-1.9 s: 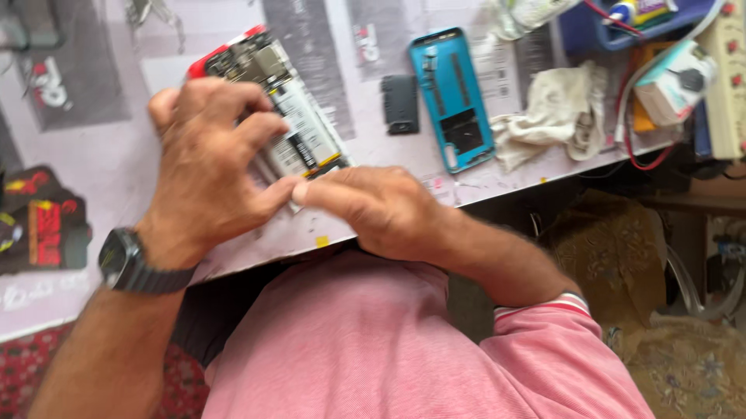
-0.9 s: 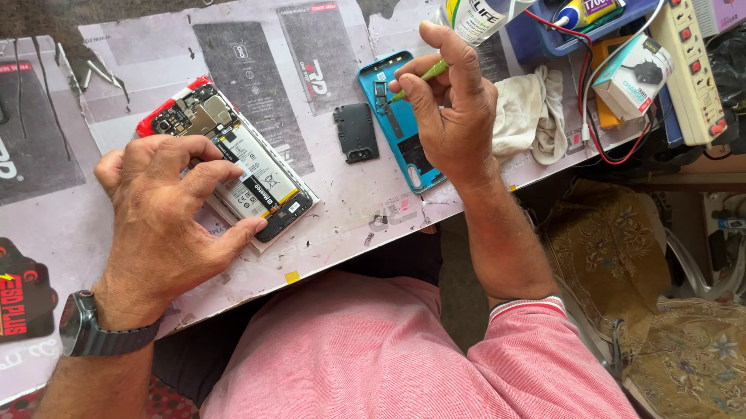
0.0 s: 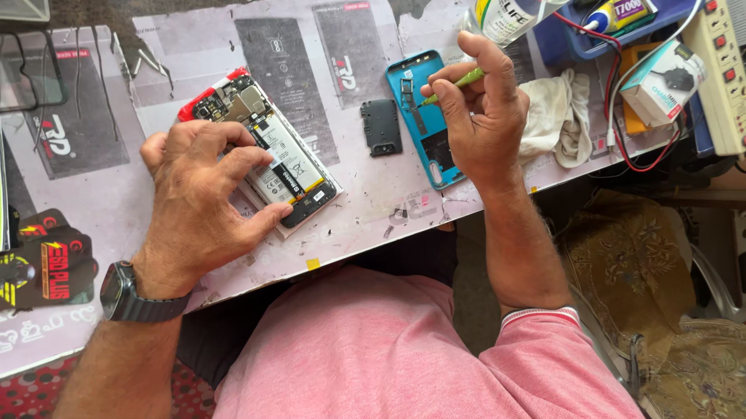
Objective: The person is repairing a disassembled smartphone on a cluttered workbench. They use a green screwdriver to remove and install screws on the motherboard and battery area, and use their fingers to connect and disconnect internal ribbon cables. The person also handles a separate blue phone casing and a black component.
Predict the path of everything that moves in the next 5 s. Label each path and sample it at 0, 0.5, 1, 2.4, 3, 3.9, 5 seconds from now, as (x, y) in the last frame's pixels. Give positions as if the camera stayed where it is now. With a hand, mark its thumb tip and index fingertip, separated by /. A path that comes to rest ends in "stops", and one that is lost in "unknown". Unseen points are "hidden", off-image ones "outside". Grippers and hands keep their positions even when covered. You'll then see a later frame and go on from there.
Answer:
green screwdriver: (455, 86) (458, 95) (318, 133) (316, 119) (315, 125) (367, 186) (340, 177)
left hand: (286, 213)/(268, 162) (291, 205)/(273, 162) (282, 191)/(266, 170) (266, 179)/(244, 180) (269, 177)/(246, 173) (296, 215)/(276, 177) (295, 223)/(278, 178)
right hand: (439, 79)/(463, 40) (442, 91)/(473, 50) (305, 133)/(318, 78) (307, 114)/(325, 59) (305, 122)/(328, 68) (362, 192)/(371, 157) (324, 184)/(315, 146)

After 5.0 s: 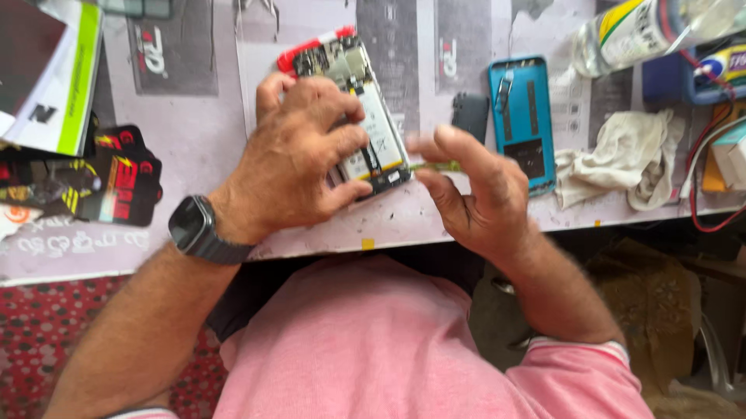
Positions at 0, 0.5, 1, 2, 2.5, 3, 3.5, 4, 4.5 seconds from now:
green screwdriver: (449, 166) (412, 167) (418, 169) (429, 163) (425, 165) (421, 167) (534, 124) (585, 100) (575, 100)
left hand: (365, 197)/(366, 146) (355, 194)/(361, 144) (353, 193)/(360, 148) (349, 176)/(357, 151) (351, 179)/(363, 143) (352, 181)/(370, 141) (348, 181)/(366, 143) stops
right hand: (419, 167)/(443, 128) (407, 176)/(410, 145) (410, 168)/(418, 137) (412, 166)/(425, 135) (418, 169)/(419, 146) (418, 173)/(433, 139) (515, 119)/(560, 70) (572, 92)/(618, 62) (563, 91)/(609, 57)

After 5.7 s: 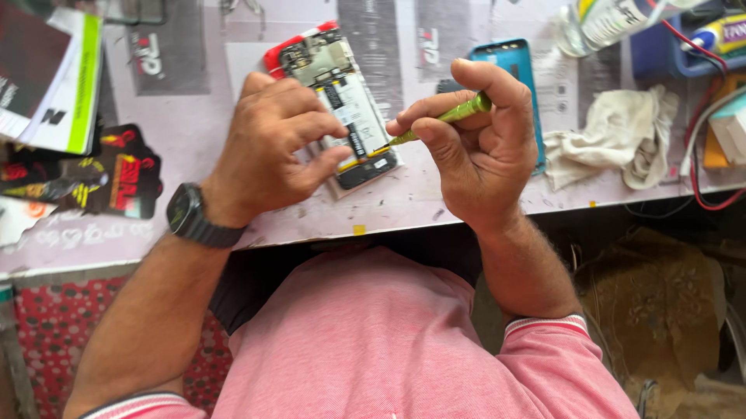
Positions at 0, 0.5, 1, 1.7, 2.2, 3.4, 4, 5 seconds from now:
green screwdriver: (437, 121) (402, 117) (404, 118) (403, 120) (403, 118) (410, 168) (390, 165) (375, 171)
left hand: (347, 154)/(339, 138) (350, 165)/(342, 149) (346, 157)/(339, 153) (349, 157)/(338, 154) (349, 156)/(338, 155) (336, 164)/(334, 137) stops
right hand: (425, 128)/(462, 68) (388, 125)/(422, 61) (392, 127)/(428, 63) (391, 126)/(425, 66) (391, 124)/(425, 65) (402, 174)/(431, 130) (382, 170)/(405, 129) (360, 182)/(379, 141)

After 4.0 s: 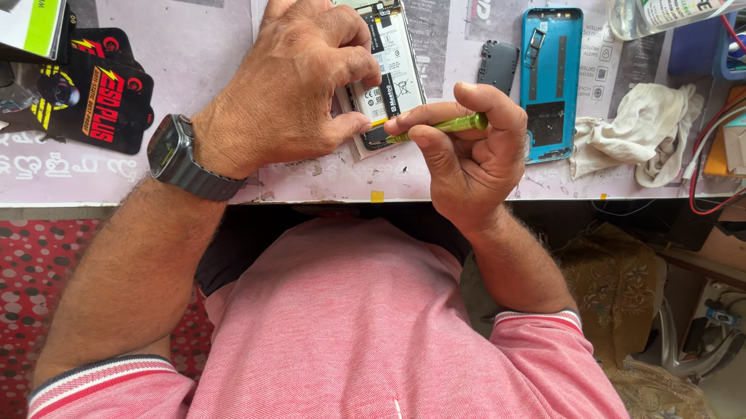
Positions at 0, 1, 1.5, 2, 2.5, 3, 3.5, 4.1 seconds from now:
green screwdriver: (436, 129) (421, 134) (373, 140) (381, 145) (390, 149) hidden hidden hidden
left hand: (360, 120)/(366, 87) (362, 123)/(364, 86) (365, 123)/(368, 90) (365, 121)/(377, 88) (368, 121)/(378, 88) (367, 119)/(375, 90) (363, 125)/(371, 90) (374, 125)/(392, 80)
right hand: (423, 134)/(465, 90) (397, 144)/(438, 98) (390, 155)/(383, 136) (388, 168)/(389, 137) (396, 162)/(391, 130) (389, 158)/(381, 132) (391, 165)/(370, 144) (404, 168)/(406, 134)

